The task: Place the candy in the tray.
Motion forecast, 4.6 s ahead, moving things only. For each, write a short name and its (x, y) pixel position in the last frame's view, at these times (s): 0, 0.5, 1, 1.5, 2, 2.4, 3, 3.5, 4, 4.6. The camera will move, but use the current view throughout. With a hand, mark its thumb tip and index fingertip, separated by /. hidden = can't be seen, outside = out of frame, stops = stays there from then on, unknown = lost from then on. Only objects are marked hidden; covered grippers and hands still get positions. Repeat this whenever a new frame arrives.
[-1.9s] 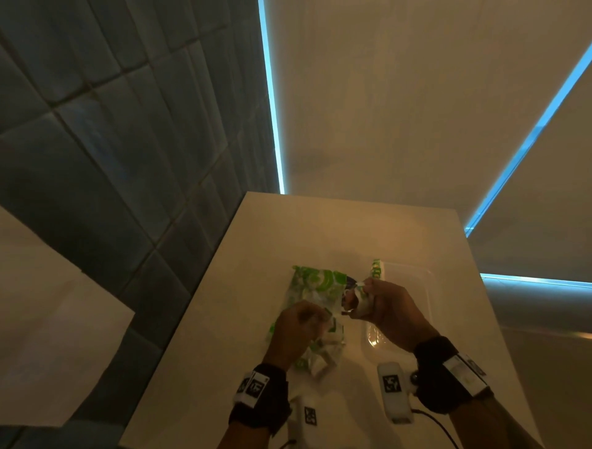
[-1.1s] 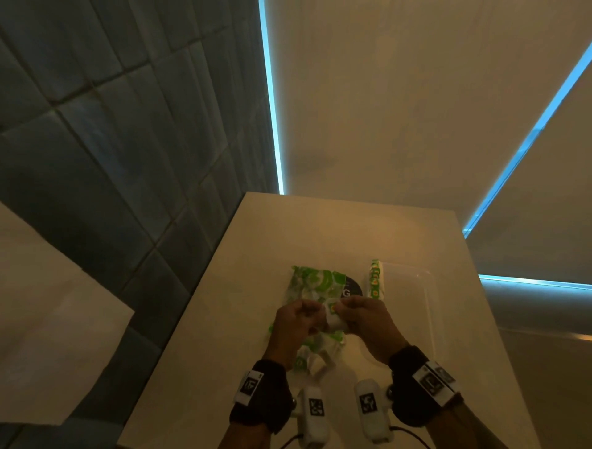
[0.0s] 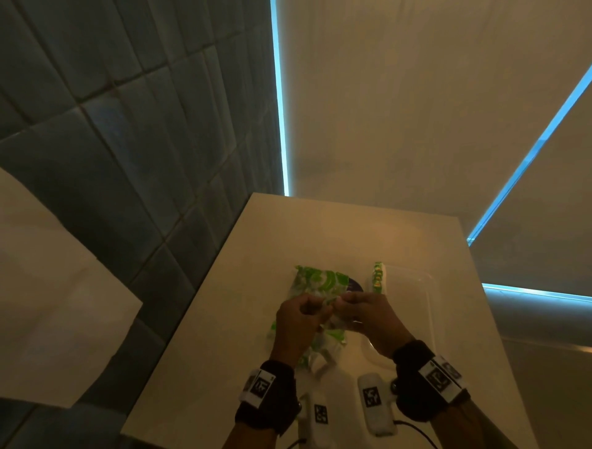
bunch of green-white wrapped candies: (333, 310) (349, 308) (355, 308) (343, 304) (339, 302) (337, 300) (354, 291) (339, 301) (345, 297) (331, 296)
left hand: (333, 307)/(327, 308) (337, 315)/(340, 297) (344, 314)/(340, 306) (333, 297)/(328, 292) (333, 293)/(336, 293) (331, 292)/(327, 291) (333, 296)/(329, 287) (326, 296)/(320, 290) (329, 306)/(330, 300) (323, 294)/(315, 288)
right hand: (336, 304)/(332, 306) (348, 297)/(335, 299) (353, 298)/(344, 298) (348, 296)/(338, 299) (342, 293)/(340, 294) (338, 289)/(334, 293) (354, 284)/(344, 276) (341, 295)/(330, 294) (345, 289)/(341, 293) (332, 289)/(332, 291)

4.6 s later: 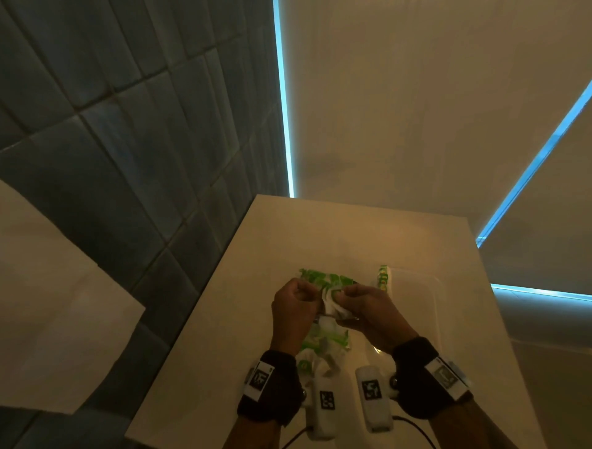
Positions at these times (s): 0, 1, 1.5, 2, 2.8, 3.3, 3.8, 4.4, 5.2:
bunch of green-white wrapped candies: (333, 303) (339, 299) (337, 302) (334, 305) (403, 311) (389, 316) (388, 318) (385, 322) (384, 316)
left hand: (325, 300)/(317, 293) (329, 291)/(327, 292) (327, 293)/(322, 294) (337, 300)/(325, 295) (318, 321)/(317, 318) (308, 333)/(307, 333) (315, 368)/(309, 369) (315, 362)/(294, 356) (312, 361)/(311, 362)
right hand: (335, 295)/(334, 298) (342, 291)/(336, 299) (342, 292)/(329, 302) (340, 291)/(331, 304) (405, 311)/(404, 313) (385, 321)/(388, 322) (381, 320)/(392, 321) (385, 325)/(387, 327) (319, 374)/(325, 362)

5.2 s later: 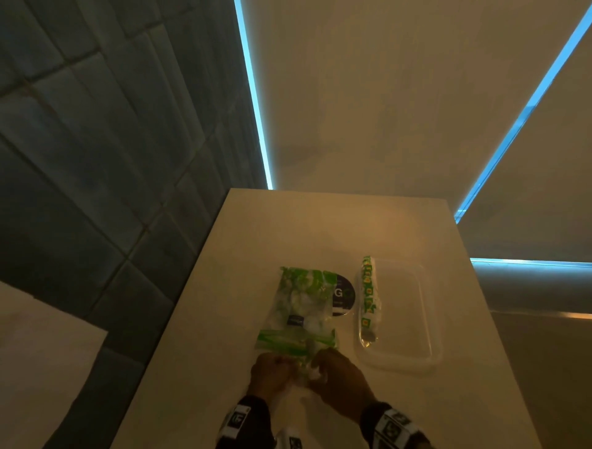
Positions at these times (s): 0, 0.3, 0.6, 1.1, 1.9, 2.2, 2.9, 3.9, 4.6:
bunch of green-white wrapped candies: (306, 372) (309, 371) (309, 362) (318, 351) (315, 338) (320, 338) (318, 323) (314, 319) (321, 318)
left hand: (299, 365)/(298, 367) (307, 351)/(303, 350) (305, 346)/(307, 334) (319, 364)/(324, 357) (313, 322)/(313, 326) (314, 323)/(317, 323) (313, 317)/(309, 312) (327, 337)/(323, 312) (299, 313)/(303, 318)
right hand: (307, 380)/(312, 366) (305, 350)/(305, 347) (310, 330)/(314, 333) (319, 300)/(321, 305) (328, 311)/(319, 310) (323, 318)/(323, 311) (318, 307)/(316, 305) (308, 306)/(310, 302) (330, 304)/(329, 300)

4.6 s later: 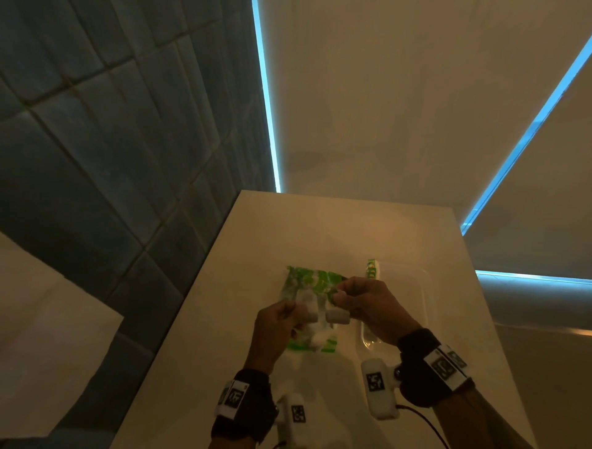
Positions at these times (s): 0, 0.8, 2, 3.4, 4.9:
bunch of green-white wrapped candies: (326, 312) (320, 314) (326, 291) (325, 311) (324, 309)
left hand: (304, 307)/(308, 312) (315, 304)/(318, 305) (316, 308)/(316, 313) (312, 313)/(312, 297) (318, 300)/(308, 296)
right hand: (334, 299)/(333, 295) (319, 302)/(320, 302) (334, 273)/(330, 275) (324, 301)/(324, 306) (321, 295)/(312, 306)

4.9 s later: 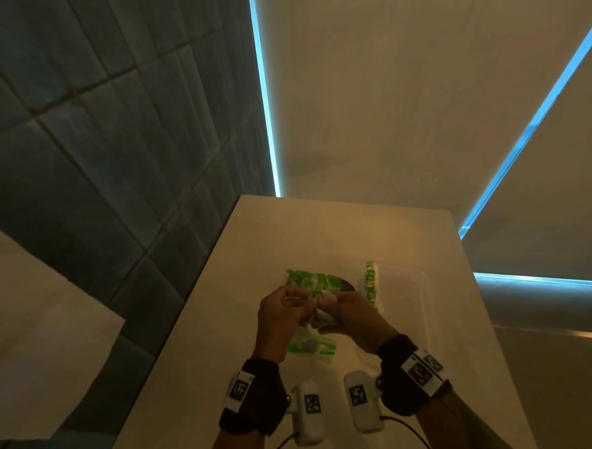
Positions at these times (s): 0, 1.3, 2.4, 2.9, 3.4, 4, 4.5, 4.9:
bunch of green-white wrapped candies: (323, 310) (328, 306) (395, 277) (391, 276) stops
left hand: (316, 302)/(307, 298) (330, 304)/(315, 291) (303, 359)/(299, 355) (296, 363)/(295, 358) (305, 341)/(301, 332) (303, 348)/(300, 343) (296, 352)/(298, 345) (292, 348)/(297, 342)
right hand: (320, 297)/(311, 308) (331, 306)/(322, 306) (393, 274)/(395, 280) (389, 278)/(394, 280) (386, 283)/(387, 285) (402, 277)/(403, 279) (395, 272)/(397, 274) (401, 284)/(398, 281)

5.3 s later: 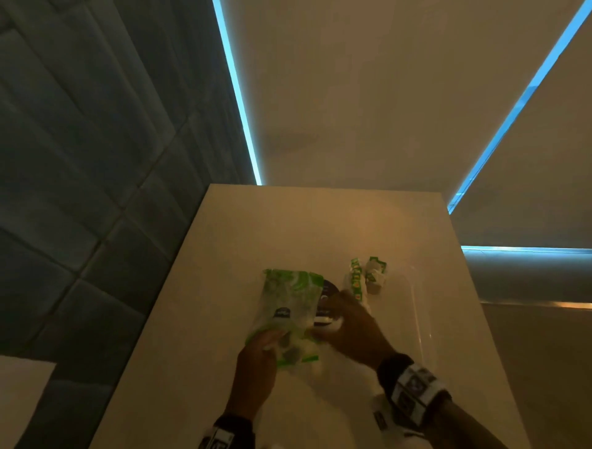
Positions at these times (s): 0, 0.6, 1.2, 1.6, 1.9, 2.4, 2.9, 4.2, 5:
green and clear zip bag: (290, 312) (287, 316) (284, 326) (287, 328) (293, 323) (279, 330) (272, 338) (270, 339) (278, 334)
small green-white wrapped candy: hidden hidden (302, 362) (323, 375) (334, 388) (326, 389) (316, 397) (309, 378) (318, 376)
left hand: (274, 350)/(286, 333) (290, 354)/(288, 359) (288, 366)/(288, 362) (283, 384)/(302, 364) (306, 363)/(317, 340) (294, 363)/(292, 349) (300, 374)/(289, 383) (306, 375)/(305, 368) (280, 387)/(287, 362)
right hand: (311, 326)/(318, 306) (315, 320)/(310, 324) (305, 363)/(305, 372) (328, 365)/(332, 369) (338, 377)/(342, 380) (330, 378)/(333, 381) (318, 384)/(316, 386) (311, 366)/(315, 357) (314, 368)/(319, 376)

